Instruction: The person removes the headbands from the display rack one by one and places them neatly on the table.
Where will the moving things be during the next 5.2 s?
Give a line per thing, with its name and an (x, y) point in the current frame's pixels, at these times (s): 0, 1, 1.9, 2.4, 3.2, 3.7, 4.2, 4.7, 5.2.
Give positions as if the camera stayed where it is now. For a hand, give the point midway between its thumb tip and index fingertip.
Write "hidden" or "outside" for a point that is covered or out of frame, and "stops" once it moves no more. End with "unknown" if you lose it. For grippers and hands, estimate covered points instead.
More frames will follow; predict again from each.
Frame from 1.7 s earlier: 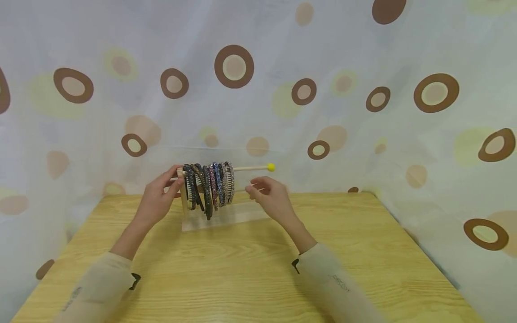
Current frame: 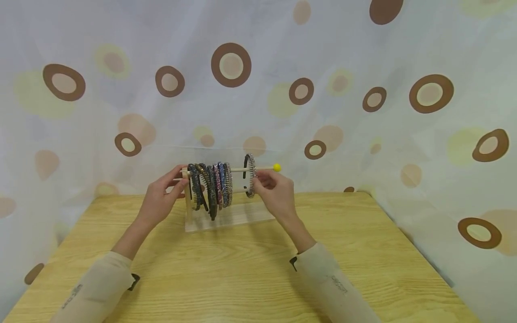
silver rhinestone headband: (250, 175) (274, 165) (325, 161) (342, 185) (348, 192) (349, 199) (353, 205) stops
right hand: (260, 177) (294, 159) (353, 156) (363, 174) (361, 177) (363, 183) (360, 192) (359, 192) (348, 179)

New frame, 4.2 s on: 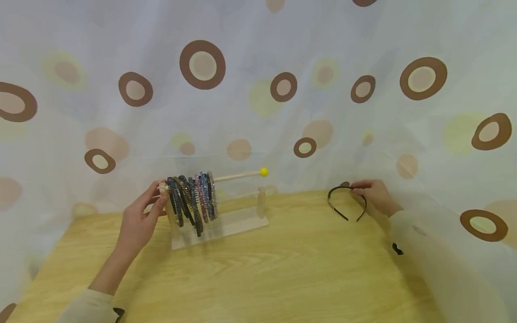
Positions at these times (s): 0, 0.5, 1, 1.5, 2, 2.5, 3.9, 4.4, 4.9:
pale gold rhinestone headband: (212, 194) (212, 194) (212, 194) (212, 194) (212, 194) (214, 193) (271, 183) (318, 180) (355, 217)
right hand: (354, 187) (354, 186) (341, 175) (284, 175) (223, 194) (222, 193) (298, 177) (345, 175) (372, 194)

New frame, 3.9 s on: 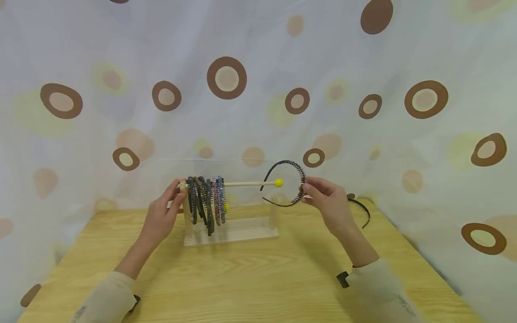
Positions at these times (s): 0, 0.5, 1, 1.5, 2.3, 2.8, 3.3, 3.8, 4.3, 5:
pale gold rhinestone headband: (284, 183) (327, 184) (362, 223) (372, 240) (378, 244) (384, 244) stops
right hand: (307, 182) (352, 184) (378, 205) (382, 215) (375, 223) (377, 223) (367, 209) (316, 191) (260, 198) (226, 216)

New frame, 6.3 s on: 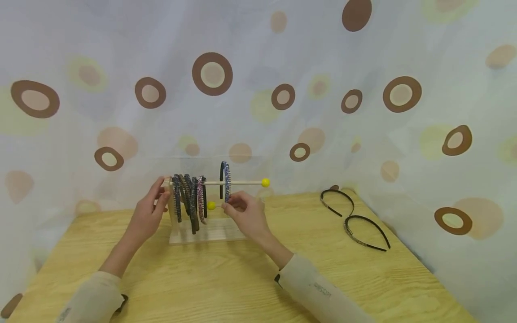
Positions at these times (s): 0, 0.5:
right hand: (231, 202) (242, 196)

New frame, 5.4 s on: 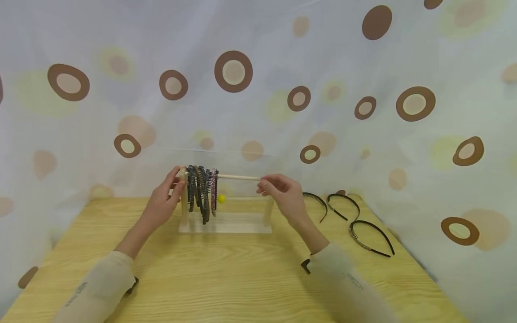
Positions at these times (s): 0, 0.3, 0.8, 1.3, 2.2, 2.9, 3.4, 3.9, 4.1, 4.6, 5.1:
pink rhinestone headband: (213, 192) (213, 192) (213, 192) (216, 194) (223, 176) (240, 158) (266, 146) (301, 187) (306, 202) (320, 222) (324, 227)
right hand: (267, 181) (240, 195) (220, 206) (223, 206) (235, 195) (255, 181) (283, 174) (322, 200) (333, 209) (345, 222) (346, 224)

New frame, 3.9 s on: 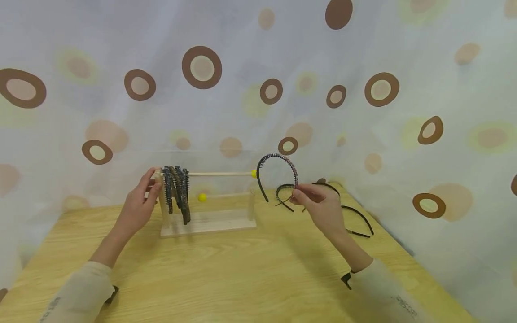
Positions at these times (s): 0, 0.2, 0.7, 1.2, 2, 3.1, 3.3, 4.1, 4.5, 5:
pink rhinestone headband: (277, 179) (285, 193) (301, 212) (306, 217) (305, 219) stops
dark gray rhinestone headband: (186, 193) (186, 193) (186, 193) (186, 193) (186, 193) (186, 193) (186, 193) (186, 189) (188, 190) (197, 188)
right hand: (298, 189) (311, 197) (324, 210) (327, 211) (323, 214) (274, 192) (252, 190) (191, 199) (196, 195) (205, 189)

